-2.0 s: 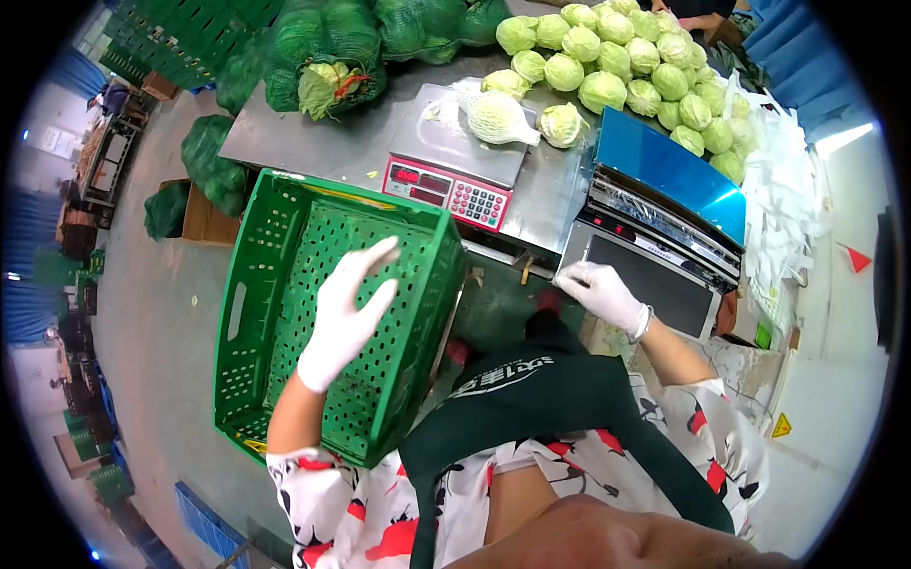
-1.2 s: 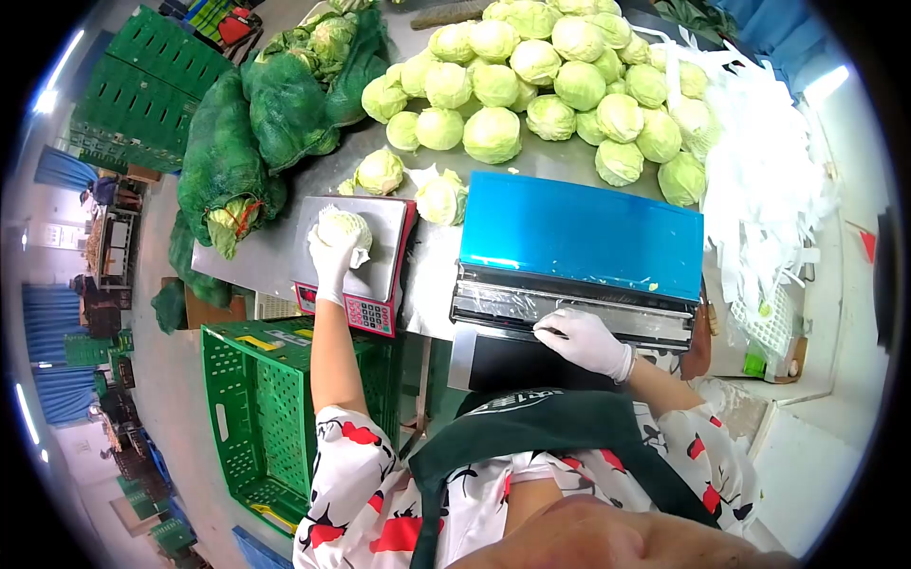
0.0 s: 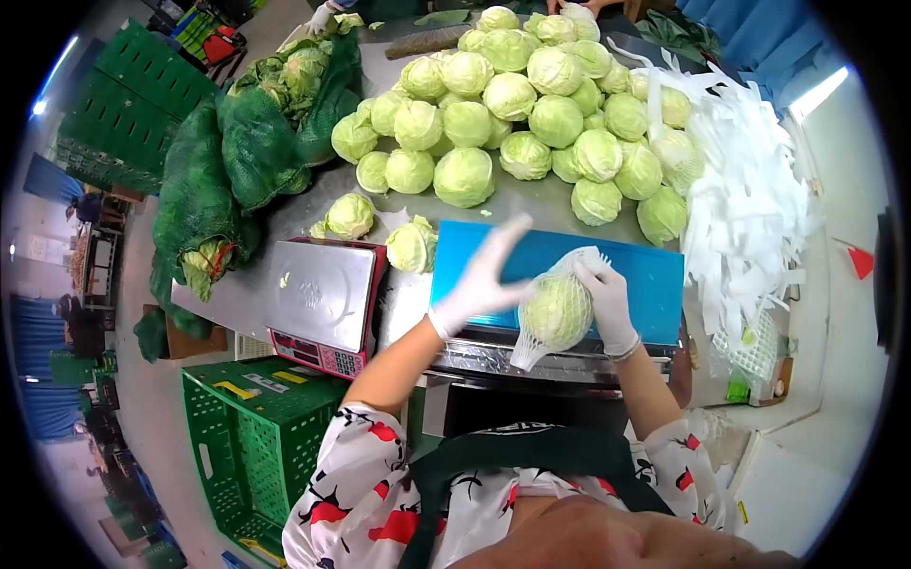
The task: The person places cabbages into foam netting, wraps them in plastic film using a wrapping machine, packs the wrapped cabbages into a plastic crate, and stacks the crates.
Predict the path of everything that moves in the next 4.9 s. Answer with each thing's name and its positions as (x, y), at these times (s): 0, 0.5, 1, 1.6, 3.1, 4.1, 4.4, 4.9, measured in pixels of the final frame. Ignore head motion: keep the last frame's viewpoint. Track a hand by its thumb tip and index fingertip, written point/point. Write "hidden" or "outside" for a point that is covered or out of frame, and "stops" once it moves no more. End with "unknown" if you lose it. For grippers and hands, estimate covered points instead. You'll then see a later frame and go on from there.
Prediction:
cabbage in white foam net: (555, 310) (558, 305) (572, 303) (585, 302) (599, 279) (694, 339) (691, 331) (686, 322)
pale green cabbage: (417, 122) (417, 121) (355, 221) (311, 292) stops
pale green cabbage: (390, 112) (390, 112) (390, 112) (390, 112) (390, 112) (555, 295) (552, 298) (535, 290)
left hand: (534, 288)/(527, 221) (440, 129)/(391, 110) (377, 234)/(340, 211) (366, 302)/(318, 287) (383, 148)/(375, 164) (565, 327)/(557, 259) (567, 328)/(542, 261) (523, 287)/(525, 262)
right hand: (577, 267)/(571, 264) (587, 274)/(581, 267) (612, 270)/(604, 266) (629, 268)/(619, 263) (588, 300)/(627, 261) (684, 354)/(711, 325) (694, 338)/(710, 306) (733, 211)/(733, 186)

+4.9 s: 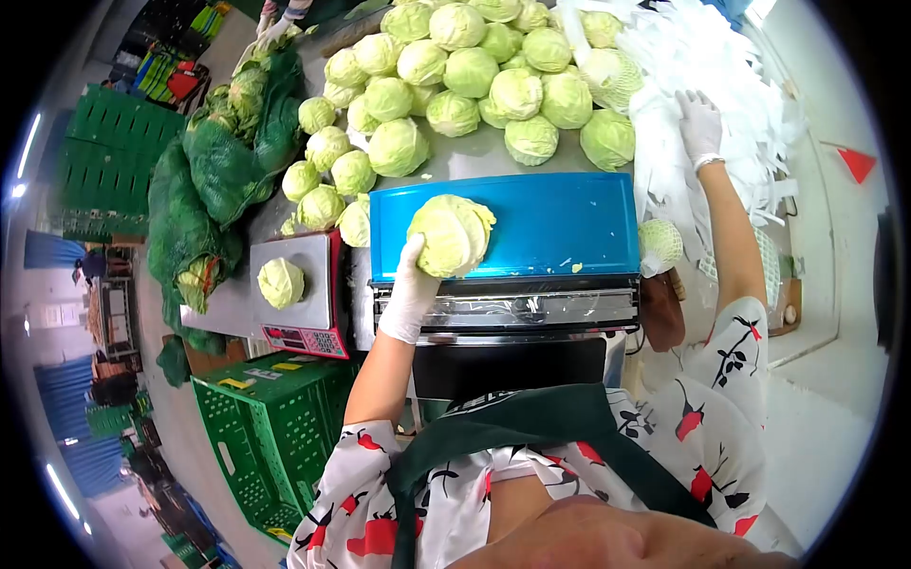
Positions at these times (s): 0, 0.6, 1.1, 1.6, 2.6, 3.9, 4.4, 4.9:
cabbage in white foam net: (658, 245) (658, 245) (658, 245) (658, 245) (658, 245) (530, 240) (530, 250) (530, 250)
pale green cabbage: (450, 236) (462, 249) (438, 271) (438, 271) (468, 236) (462, 252) (452, 258) (452, 258)
white foam net sleeve: hidden (740, 315) (512, 313) (453, 342) (465, 233) (461, 240) (451, 253) (451, 253)
sheet of clear plastic film: hidden hidden hidden hidden hidden hidden (488, 314) (492, 366)
left hand: (421, 233)/(435, 211) (485, 278)/(468, 234) (418, 330)/(441, 314) (370, 341)/(417, 329) (430, 209)/(451, 193) (470, 269)/(435, 225) (398, 294)/(366, 267) (398, 377)/(409, 371)
right hand: (684, 117)/(677, 91) (673, 199)/(651, 188) (515, 302)/(506, 277) (522, 309)/(522, 305) (509, 224)/(489, 214) (513, 267)/(565, 212) (590, 268)/(616, 244) (596, 375)/(589, 375)

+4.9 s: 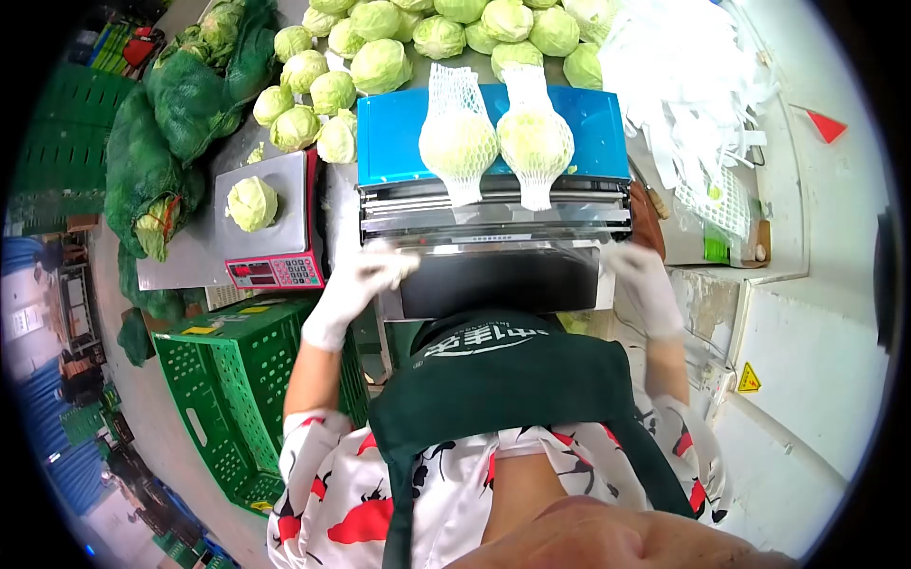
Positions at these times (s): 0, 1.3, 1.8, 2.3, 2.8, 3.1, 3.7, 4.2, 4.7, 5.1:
cabbage in white foam net: (535, 141) (527, 281) (532, 279) (535, 319) (547, 323) (455, 294) (176, 384) hidden hidden hidden
pale green cabbage: (252, 203) (252, 203) (252, 203) (252, 203) (252, 203) (252, 203) (252, 203) (252, 203) (246, 198) (456, 102)
pale green cabbage: (458, 144) (464, 287) (467, 284) (475, 322) (480, 360) (432, 298) (216, 383) (229, 360) stops
white foam net sleeve: (458, 138) (463, 283) (465, 280) (472, 318) (455, 366) (399, 320) (221, 380) hidden hidden hidden
white foam net sleeve: hidden hidden hidden hidden hidden hidden hidden hidden (623, 3) outside
sheet of clear plastic film: (505, 252) (495, 286) (497, 281) (503, 320) (501, 346) (428, 303) (201, 380) hidden hidden hidden
left hand: (401, 272)/(413, 264) (442, 274)/(458, 299) (414, 305)/(418, 281) (454, 338)/(457, 339) (441, 290)/(477, 275) (326, 276)/(379, 250) (188, 387)/(197, 366) (183, 348)/(160, 355) (246, 185)/(242, 187) (467, 149)/(431, 71)
right hand: (610, 260)/(601, 264) (548, 269)/(533, 286) (567, 307)/(568, 296) (547, 326)/(550, 325) (557, 254)/(514, 241) (493, 249)/(458, 238) (343, 282)/(334, 274) (462, 202)/(460, 190) (615, 11)/(632, 6) outside

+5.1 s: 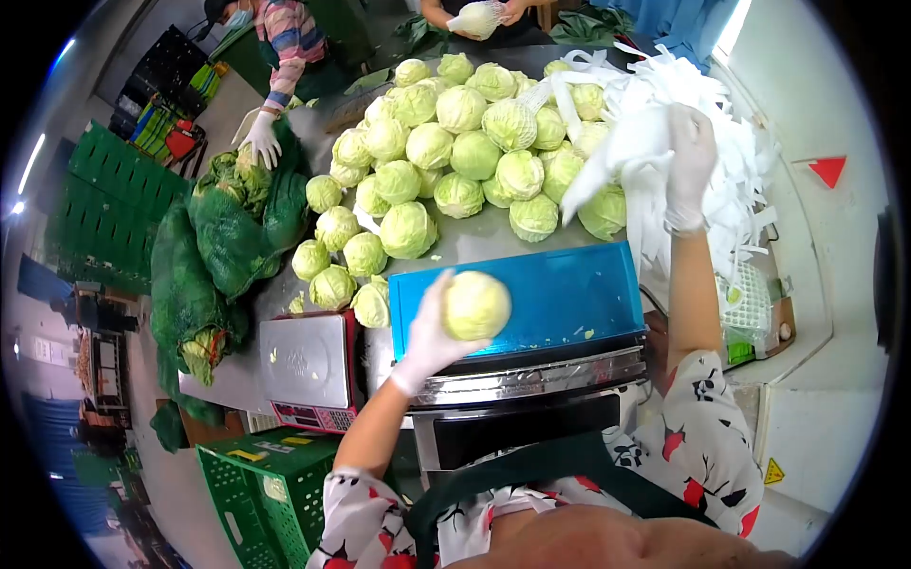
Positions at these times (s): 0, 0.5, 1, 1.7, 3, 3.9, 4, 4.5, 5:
pale green cabbage: (474, 306) (513, 356) (513, 356) (515, 334) (483, 339) (526, 459) (520, 447) (512, 452) (538, 467)
white foam net sleeve: (619, 154) (572, 438) (528, 436) (523, 329) (482, 337) (526, 455) (519, 443) (512, 452) (538, 467)
sheet of clear plastic film: hidden hidden hidden hidden (517, 418) (526, 422) (528, 435) (522, 448) (545, 463)
left hand: (488, 343)/(450, 271) (530, 386)/(540, 367) (497, 431)/(513, 415) (492, 298)/(516, 290) (405, 471)/(415, 461) (506, 461)/(509, 446) (501, 441)/(510, 443) (457, 470)/(462, 454) (500, 478)/(502, 473)
right hand: (674, 110)/(678, 101) (541, 342)/(546, 315) (614, 399)/(587, 392) (554, 283)/(544, 284) (617, 444)/(608, 436) (536, 465)/(540, 448) (531, 445)/(532, 448) (583, 456)/(579, 462) (519, 476)/(508, 466)

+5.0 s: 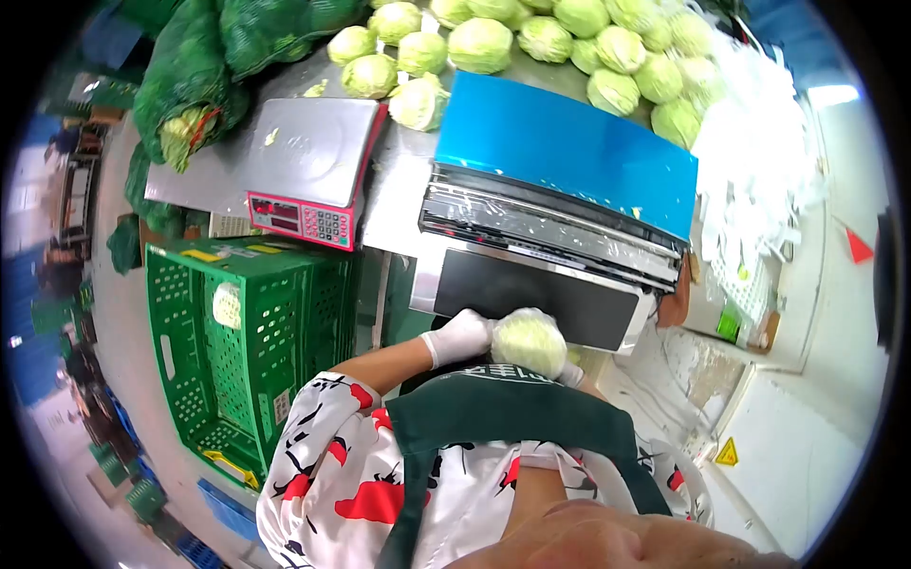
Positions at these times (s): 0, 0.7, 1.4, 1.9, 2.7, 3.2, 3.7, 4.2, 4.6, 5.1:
pale green cabbage: (528, 344) (319, 292) (188, 310) (222, 431) stops
loose-leafed pale cabbage: (419, 102) (419, 102) (419, 102) (423, 98) (413, 43) (513, 118) (561, 131) (586, 143) (586, 145) (541, 143)
white foam net sleeve: (528, 344) (319, 292) (188, 310) (222, 431) stops
sheet of clear plastic film: (528, 344) (328, 288) (188, 311) (222, 431) stops
wooden-handled knife: hidden hidden hidden hidden hidden (701, 240) (721, 262) (622, 214) (621, 218) (701, 277)
left hand: (497, 340)/(500, 335) (240, 290)/(299, 249) (146, 302)/(135, 291) (424, 130)/(410, 78) (431, 69)/(374, 22) (510, 137)/(500, 72) (565, 168)/(548, 80) (592, 184)/(579, 102) (588, 182)/(579, 105) (506, 116)/(546, 114)
right hand: (511, 346)/(502, 331) (697, 179)/(704, 181) (683, 172)/(685, 183) (680, 170)/(682, 179) (650, 154)/(650, 162) (693, 240)/(692, 239) (707, 262)/(705, 264) (608, 175)/(614, 150) (607, 152)/(608, 135) (708, 220)/(689, 205)

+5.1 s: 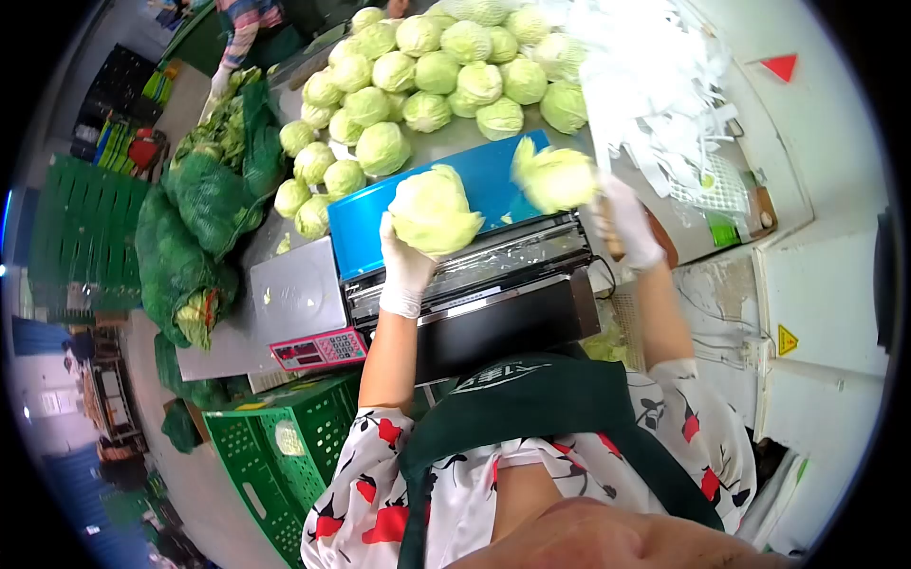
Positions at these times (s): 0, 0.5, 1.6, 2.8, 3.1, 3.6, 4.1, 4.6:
loose-leafed pale cabbage: (433, 212) (415, 224) (288, 290) (283, 298) stops
white foam net sleeve: hidden (590, 155) (597, 162) (490, 257) (420, 262) (431, 361) (309, 310) (308, 356)
left hand: (393, 212)/(430, 186) (365, 229)/(400, 205) (292, 291)/(272, 310) (509, 248)/(505, 231) (441, 249)/(430, 246) (392, 274)/(397, 254) (303, 314)/(313, 311) (345, 346)/(368, 343)
right hand: (599, 173)/(581, 173) (624, 253)/(627, 238) (593, 205)/(598, 196) (514, 219)/(505, 197) (437, 212)/(431, 192) (366, 263)/(336, 245) (367, 282)/(345, 288) (287, 304)/(295, 315)

